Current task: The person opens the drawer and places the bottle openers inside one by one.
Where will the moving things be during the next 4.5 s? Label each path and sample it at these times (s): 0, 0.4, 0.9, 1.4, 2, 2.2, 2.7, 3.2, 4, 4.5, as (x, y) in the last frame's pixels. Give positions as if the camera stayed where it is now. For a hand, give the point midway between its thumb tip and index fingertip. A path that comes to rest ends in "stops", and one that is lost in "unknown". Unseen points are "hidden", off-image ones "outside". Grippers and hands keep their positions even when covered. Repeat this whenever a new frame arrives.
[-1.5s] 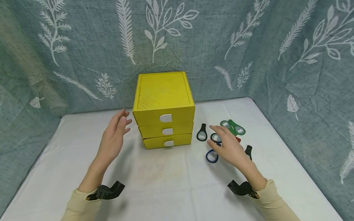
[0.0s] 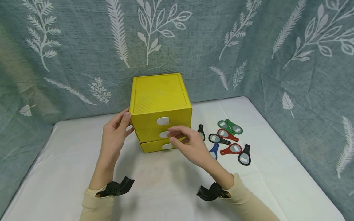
yellow top drawer with white handle: (161, 119) (161, 119) (161, 119) (161, 119) (161, 120) (161, 120) (161, 120) (162, 121) (161, 127) (161, 129)
right hand: (162, 135) (165, 125) (164, 121) (159, 121) (159, 119) (159, 120) (159, 119) (160, 120) (161, 129) (161, 135)

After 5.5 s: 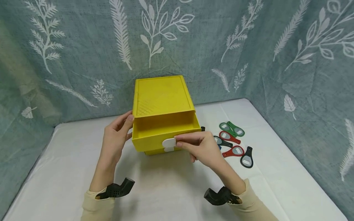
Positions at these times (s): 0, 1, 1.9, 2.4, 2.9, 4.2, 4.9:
blue bottle opener: (215, 154) (215, 154) (215, 155) (211, 155) (209, 153) (211, 142) (220, 115)
right hand: (170, 141) (207, 143) (209, 146) (208, 148) (208, 148) (212, 140) (224, 117)

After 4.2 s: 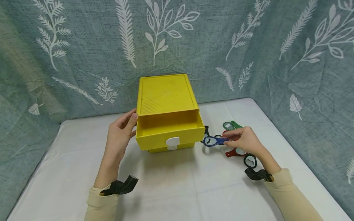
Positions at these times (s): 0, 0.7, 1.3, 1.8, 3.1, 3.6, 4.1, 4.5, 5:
blue bottle opener: (215, 141) (224, 113) (197, 111) (173, 116) (168, 129) stops
right hand: (216, 139) (228, 116) (204, 112) (181, 116) (191, 110) (210, 116) (220, 131) (219, 137) (219, 137)

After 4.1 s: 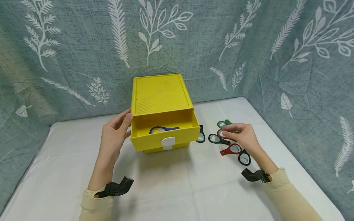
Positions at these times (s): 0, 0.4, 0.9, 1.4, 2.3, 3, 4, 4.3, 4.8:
right hand: (215, 130) (214, 136) (213, 136) (213, 139) (213, 143) (213, 144) (212, 142) (213, 141) (214, 138)

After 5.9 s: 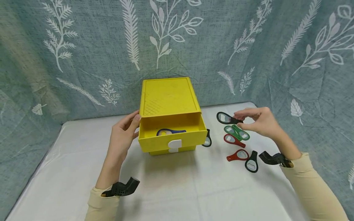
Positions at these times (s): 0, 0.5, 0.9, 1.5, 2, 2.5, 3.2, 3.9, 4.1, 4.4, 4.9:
black bottle opener: (228, 119) (220, 110) (201, 113) (182, 118) (179, 119) (176, 122) (171, 131) stops
right hand: (228, 120) (221, 113) (203, 114) (185, 118) (182, 119) (182, 118) (217, 114) (215, 126) (212, 127) (207, 128) (202, 130)

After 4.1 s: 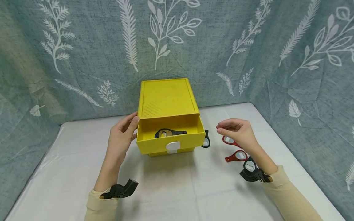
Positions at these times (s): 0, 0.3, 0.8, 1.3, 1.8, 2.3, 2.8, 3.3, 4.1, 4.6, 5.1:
black bottle opener: (206, 140) (206, 140) (206, 140) (207, 140) (207, 139) (209, 140) (208, 143) (209, 141) (209, 141) (210, 138) (213, 131)
right hand: (210, 128) (205, 129) (201, 131) (199, 132) (198, 134) (202, 136) (204, 138) (205, 138) (204, 138) (207, 135) (212, 130)

